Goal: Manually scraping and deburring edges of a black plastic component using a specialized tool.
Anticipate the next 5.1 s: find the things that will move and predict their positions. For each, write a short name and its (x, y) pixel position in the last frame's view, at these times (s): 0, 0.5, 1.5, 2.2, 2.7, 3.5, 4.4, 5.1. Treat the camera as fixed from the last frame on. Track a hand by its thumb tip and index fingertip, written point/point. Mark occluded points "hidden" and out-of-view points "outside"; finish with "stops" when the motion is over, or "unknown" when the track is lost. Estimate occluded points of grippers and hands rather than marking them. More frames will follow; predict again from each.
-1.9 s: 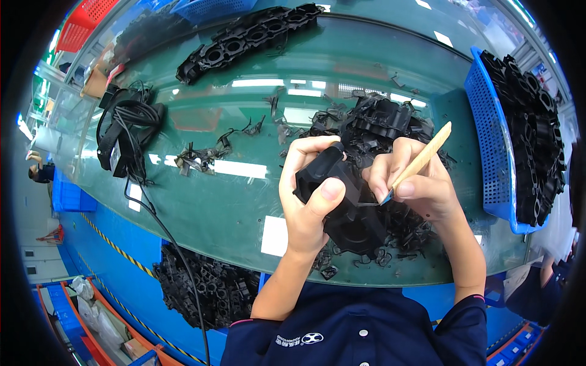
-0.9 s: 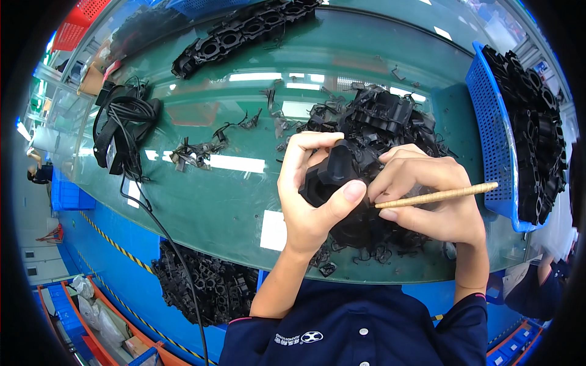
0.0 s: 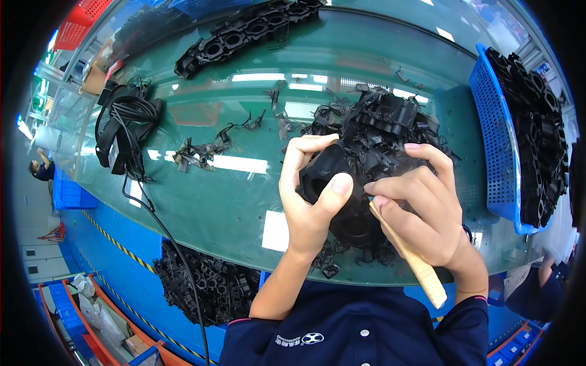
black molded two-port component: (342, 194) (342, 196) (356, 206) (343, 199) (340, 174) (350, 165) (371, 175) (351, 172)
deburring tool with tan handle: (407, 252) (447, 192) (400, 195) (454, 209) (401, 217) (486, 174) (484, 226) (488, 232)
left hand: (347, 179)/(332, 141) (344, 183)/(327, 142) (364, 196)/(345, 153) (325, 194)/(325, 133) (339, 179)/(309, 121) (266, 218)/(344, 111) (286, 294)/(346, 109) (254, 269)/(325, 109)
right hand: (379, 205)/(387, 210) (402, 184)/(404, 184) (377, 185)/(384, 181) (411, 189)/(409, 178) (357, 233)/(369, 175) (492, 148)/(423, 143) (434, 199)/(451, 186) (432, 201)/(457, 194)

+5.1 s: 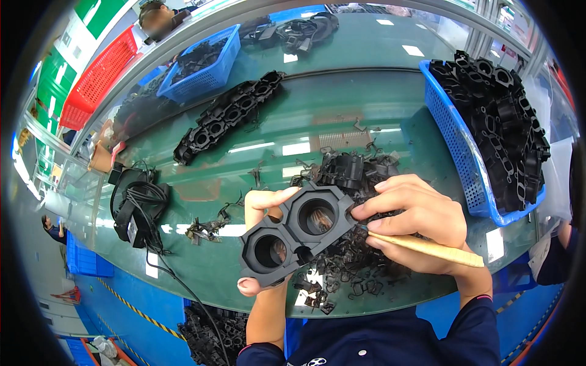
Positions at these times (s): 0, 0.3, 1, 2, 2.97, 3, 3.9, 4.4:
black molded two-port component: (295, 233) (302, 238) (304, 213) (318, 224) (318, 204) stops
deburring tool with tan handle: (424, 248) (416, 251) (425, 235) (392, 268) (426, 208) (429, 196) (396, 254) (387, 267)
left hand: (237, 293)/(279, 191) (249, 316)/(285, 196) (230, 260)/(295, 177) (275, 321)/(301, 188) (268, 234)/(312, 173) (265, 232)/(313, 172) (306, 279)/(296, 165) (323, 273)/(299, 167)
right hand: (368, 238)/(377, 229) (366, 238)/(373, 227) (372, 240)/(380, 230) (350, 255)/(352, 243) (377, 204)/(380, 195) (389, 192)/(390, 179) (348, 260)/(349, 249) (347, 255)/(347, 247)

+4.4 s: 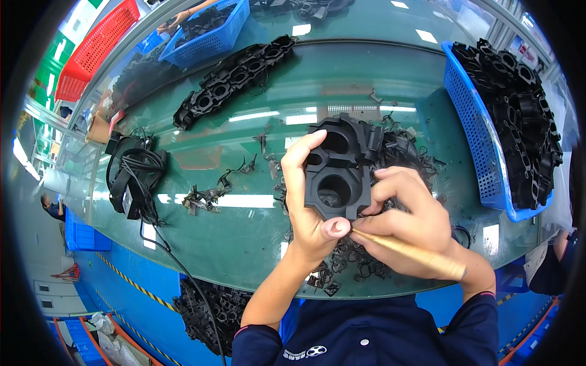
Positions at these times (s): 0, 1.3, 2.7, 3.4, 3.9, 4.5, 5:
black molded two-port component: (336, 169) (352, 174) (364, 192) (331, 194) (338, 190) (340, 204) (332, 179)
deburring tool with tan handle: (407, 252) (427, 230) (468, 159) (447, 217) (434, 234) (467, 140) (462, 183)
left hand: (345, 257)/(315, 130) (330, 196)/(339, 155) (323, 155)/(370, 172) (274, 149)/(347, 161) (281, 152)/(358, 151) (290, 151)/(350, 179) (280, 151)/(363, 142)
right hand: (363, 235)/(365, 225) (376, 211)/(384, 201) (424, 147)/(426, 134) (393, 204)/(404, 192) (393, 185)/(397, 183) (444, 134)/(436, 130) (422, 141)/(404, 123)

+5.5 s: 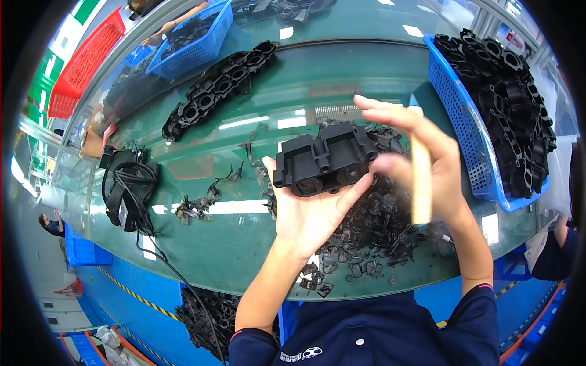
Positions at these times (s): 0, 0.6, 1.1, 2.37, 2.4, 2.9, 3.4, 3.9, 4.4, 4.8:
black molded two-port component: (324, 160) (317, 178) (313, 183) (317, 181) (317, 178) (318, 185) (322, 193) (325, 195) (345, 195) (336, 190)
deburring tool with tan handle: (420, 165) (423, 192) (408, 211) (435, 168) (439, 149) (490, 145) (403, 218) (407, 220) (443, 159) (431, 148)
left hand: (262, 158)/(332, 135) (240, 167)/(307, 144) (243, 166)/(303, 156) (254, 164)/(304, 158) (254, 163)/(302, 157) (258, 165)/(304, 164) (282, 176)/(327, 171) (292, 177)/(329, 170) (316, 165)/(348, 167) (276, 154)/(330, 160)
right hand: (373, 161)/(373, 118) (395, 189)/(366, 136) (362, 203)/(364, 187) (384, 153)/(389, 143) (391, 142)/(396, 131) (449, 100)/(447, 97) (353, 227)/(353, 210) (353, 228)/(358, 214) (409, 141)/(410, 132) (393, 140)/(390, 127)

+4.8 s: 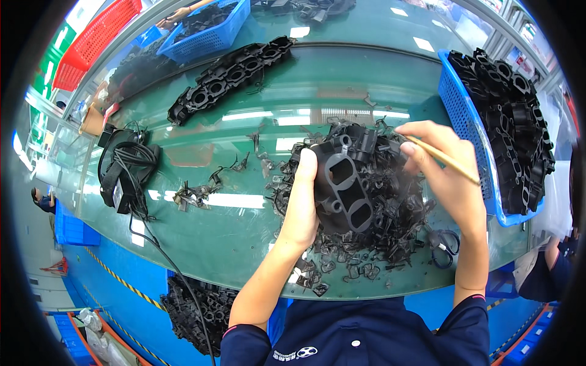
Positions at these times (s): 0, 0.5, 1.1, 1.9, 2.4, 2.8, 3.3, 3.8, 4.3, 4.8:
black molded two-port component: (344, 188) (349, 162) (322, 154) (348, 175) (352, 178) (356, 180) (348, 164) (341, 155) (345, 161) (350, 147)
deburring tool with tan handle: (440, 157) (389, 183) (386, 165) (461, 232) (433, 239) (435, 239) (412, 248) (389, 238) (469, 178) (426, 157)
left hand: (290, 146)/(340, 159) (347, 179)/(332, 141) (304, 174)/(292, 131) (355, 219)/(310, 138) (360, 233)/(327, 143) (362, 233)/(334, 146) (363, 211)/(321, 133) (357, 191)/(316, 131) (279, 147)/(337, 138) (303, 148)/(363, 152)
right hand: (405, 146)/(403, 133) (352, 190)/(360, 137) (371, 147)/(352, 134) (411, 215)/(422, 196) (390, 222)/(394, 213) (393, 227)/(402, 213) (382, 217)/(392, 212) (375, 195)/(389, 204) (433, 131)/(424, 108) (382, 155)/(390, 115)

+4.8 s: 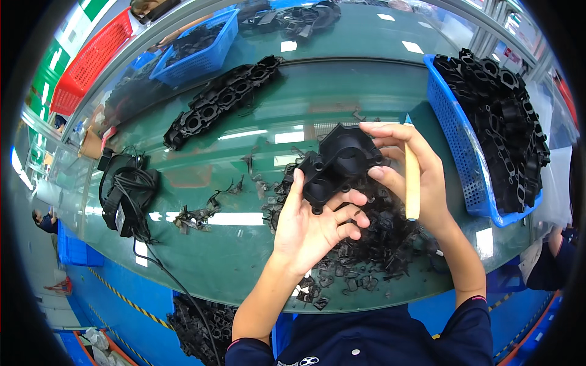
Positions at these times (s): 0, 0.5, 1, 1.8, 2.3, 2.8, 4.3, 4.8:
black molded two-port component: (337, 167) (335, 170) (324, 180) (339, 192) (345, 195) (338, 194) (506, 81) (509, 80)
deburring tool with tan handle: (412, 170) (406, 177) (418, 182) (421, 191) (409, 206) (422, 187) (495, 109) (488, 145)
left hand: (292, 171)/(351, 170) (277, 169)/(341, 164) (309, 189)/(289, 159) (324, 197)/(306, 171) (337, 204)/(312, 175) (315, 192)/(308, 172) (334, 195)/(333, 179) (337, 194)/(329, 177)
right hand: (369, 172)/(374, 132) (367, 177)/(379, 151) (378, 165)/(382, 158) (383, 171)/(390, 166) (373, 191)/(382, 190) (389, 165)/(385, 160) (483, 105)/(491, 85) (460, 120)/(469, 107)

